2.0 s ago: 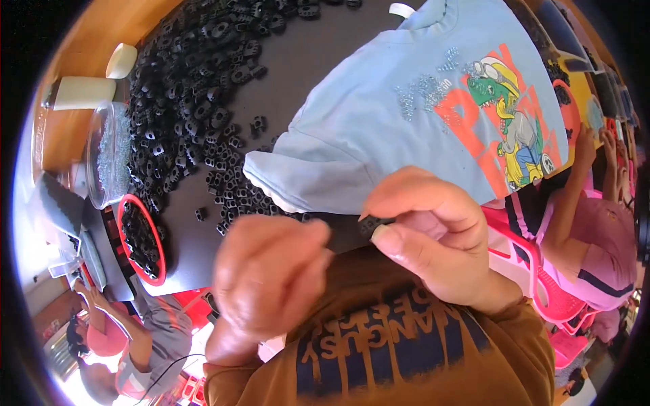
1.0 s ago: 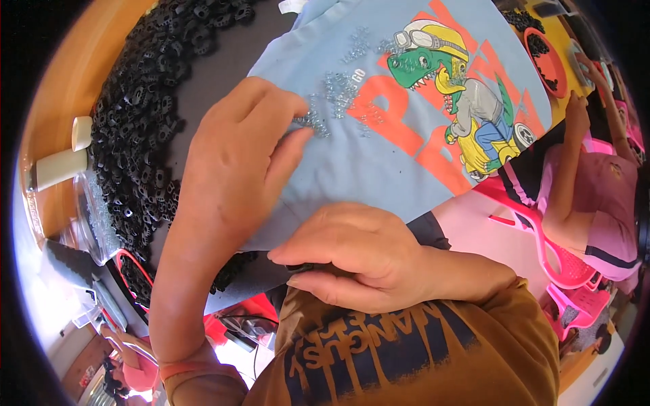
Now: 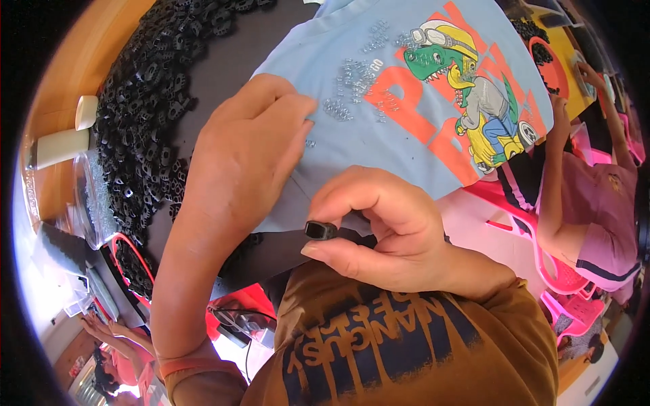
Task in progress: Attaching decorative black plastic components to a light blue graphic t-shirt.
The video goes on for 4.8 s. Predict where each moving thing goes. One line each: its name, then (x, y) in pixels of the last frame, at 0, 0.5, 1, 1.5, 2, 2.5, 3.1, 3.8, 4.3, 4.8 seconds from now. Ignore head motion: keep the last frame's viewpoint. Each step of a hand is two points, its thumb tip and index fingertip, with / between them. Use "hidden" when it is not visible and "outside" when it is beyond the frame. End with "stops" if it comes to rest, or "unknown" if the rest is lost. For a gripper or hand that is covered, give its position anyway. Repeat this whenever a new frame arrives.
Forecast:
black plastic cord lock housing: (320, 230) (320, 226) (315, 239) (318, 238) (321, 237) (316, 241) (309, 241) (310, 225) (314, 236) (301, 236)
small metal coil spring: hidden hidden (299, 236) (308, 237) (316, 238) (312, 242) hidden hidden hidden hidden
small black plastic plunger: hidden hidden hidden hidden hidden (198, 164) (288, 238) (296, 222) (295, 233) (293, 236)
left hand: (297, 131)/(301, 112) (279, 149)/(291, 132) (258, 233)/(275, 221) (293, 265)/(301, 245) (181, 186)/(181, 164) (194, 171)/(194, 154) (277, 249)/(284, 226) (279, 229)/(286, 210) (273, 242)/(285, 222) (287, 251)/(288, 213)
right hand: (312, 254)/(315, 220) (311, 250)/(319, 217) (312, 253)/(317, 226) (319, 253)/(317, 233) (315, 260)/(312, 232) (313, 260)/(310, 233) (310, 255)/(310, 233) (308, 243)/(311, 224) (315, 248)/(308, 234) (308, 250)/(307, 237)

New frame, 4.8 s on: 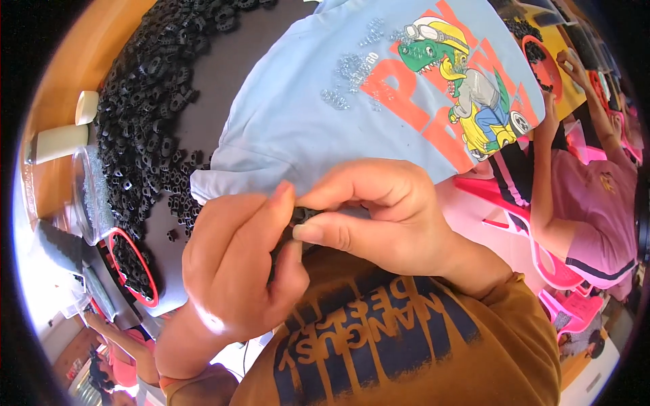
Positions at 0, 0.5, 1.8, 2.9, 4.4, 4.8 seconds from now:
black plastic cord lock housing: (303, 215) (316, 200) (247, 152) hidden hidden hidden
left hand: (288, 232)/(291, 190) (302, 205)/(296, 172) (249, 170)/(240, 122) (127, 200)/(129, 183) (177, 114)/(173, 101) (191, 150)/(194, 132)
right hand: (310, 229)/(308, 217) (313, 214)/(309, 208) (328, 188)/(300, 185) unknown

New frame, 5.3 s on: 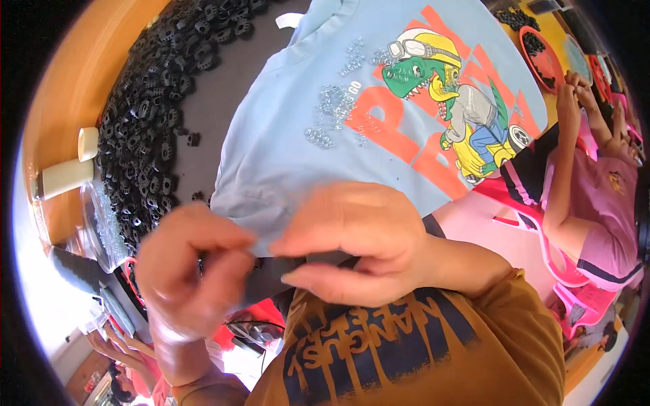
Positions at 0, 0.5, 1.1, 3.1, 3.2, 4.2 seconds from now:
black plastic cord lock housing: (287, 266) (278, 286) (284, 283) (288, 228) (288, 228) (293, 224)
left hand: (241, 248)/(239, 240) (297, 150)/(298, 136) (270, 179)/(262, 168) (245, 246)/(248, 234) (250, 244)/(251, 232) (252, 230)/(247, 224)
right hand: (298, 275)/(280, 249) (292, 292)/(276, 273) (296, 290)/(279, 272) (291, 245)/(277, 224) (294, 246)/(276, 223) (287, 245)/(289, 218)

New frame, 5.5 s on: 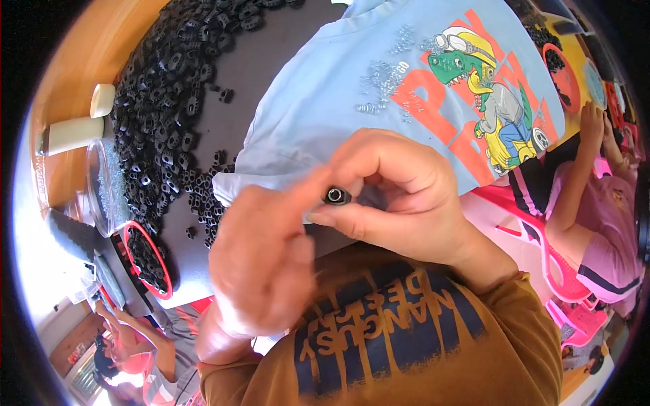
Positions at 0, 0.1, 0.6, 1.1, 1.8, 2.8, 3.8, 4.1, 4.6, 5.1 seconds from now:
black plastic cord lock housing: (337, 196) (334, 197) (332, 186) (334, 188) (327, 197) (368, 164) (365, 147) (366, 129) (338, 100) hidden
left hand: (290, 237)/(305, 174) (263, 227)/(273, 164) (279, 200)/(263, 130) (290, 192)/(289, 162) (284, 199)/(285, 180) (349, 176)/(353, 125) (343, 161)/(346, 107) (345, 143)/(352, 98) (340, 119)/(327, 55) unknown
right hand: (331, 217)/(332, 192) (329, 222)/(330, 195) (327, 213)/(318, 183) (333, 209)/(320, 184) (329, 220)/(320, 189) (375, 177)/(360, 158) (390, 139)/(351, 133) (400, 120)/(354, 115) (388, 141)/(341, 127) (584, 371)/(569, 374)

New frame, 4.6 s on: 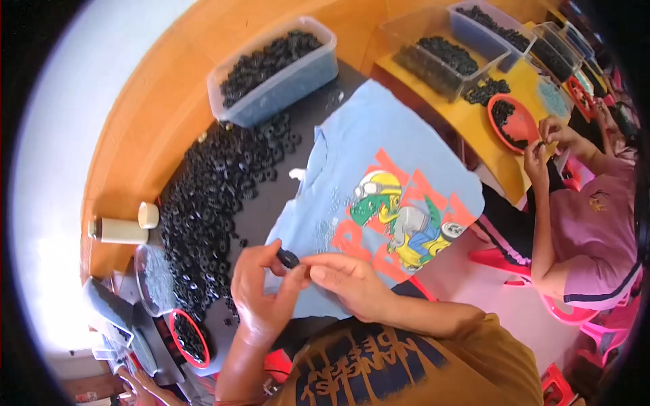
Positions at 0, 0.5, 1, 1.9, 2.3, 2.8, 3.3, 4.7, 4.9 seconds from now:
black plastic cord lock housing: hidden hidden hidden hidden hidden hidden (215, 295) (346, 280) (338, 277)
small metal coil spring: hidden hidden hidden hidden hidden hidden hidden (318, 257) (313, 276)
small metal coil spring: hidden hidden hidden hidden hidden hidden hidden (321, 254) (318, 271)
left hand: (294, 265)/(277, 242) (286, 82)/(263, 78) (348, 340)/(345, 328) (232, 332)/(219, 323) (234, 324)/(226, 320) (218, 297)/(211, 289) (224, 302)/(215, 296) (309, 265)/(306, 263) (306, 280)/(302, 277)
right hand: (316, 274)/(298, 267) (504, 402)/(493, 404) outside outside outside outside (324, 388)/(320, 380) (333, 292)/(328, 272) (328, 287)/(323, 270)

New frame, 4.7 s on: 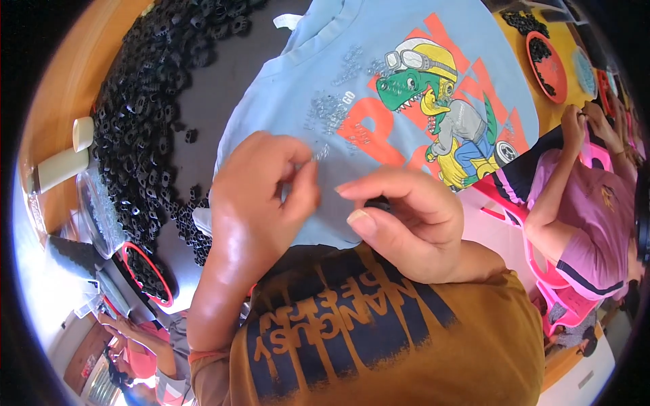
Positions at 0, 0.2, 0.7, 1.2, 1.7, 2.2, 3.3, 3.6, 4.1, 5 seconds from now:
black plastic cord lock housing: (377, 205) (363, 199) (345, 196) (323, 213) (311, 229) (306, 247) (275, 237) (275, 237) (274, 244) (273, 236)
small metal coil spring: (319, 156) (315, 192) (277, 192) (302, 233) (293, 238) (299, 250) (271, 239) (271, 238) hidden hidden
small metal coil spring: (325, 151) (324, 183) (311, 189) hidden hidden hidden hidden hidden hidden hidden
small black plastic plunger: hidden hidden (239, 208) (256, 233) (237, 234) (219, 234) (236, 242) (254, 249) (257, 245) (264, 238)
left hand: (302, 168)/(299, 166) (300, 197)/(297, 194) (272, 212)/(273, 204) (285, 246)/(290, 251) (281, 243)/(285, 256) (220, 240)/(241, 214) (235, 255)/(232, 230) (245, 257)/(246, 238) (247, 251)/(244, 236) (261, 253)/(244, 215)
right hand: (351, 222)/(346, 189) (343, 214)/(336, 183) (324, 208)/(323, 182) (325, 215)/(312, 200) (324, 223)/(307, 217) (300, 263)/(297, 242) (282, 258)/(255, 234) (286, 256)/(258, 229) (283, 255)/(264, 235) (285, 250)/(267, 231)

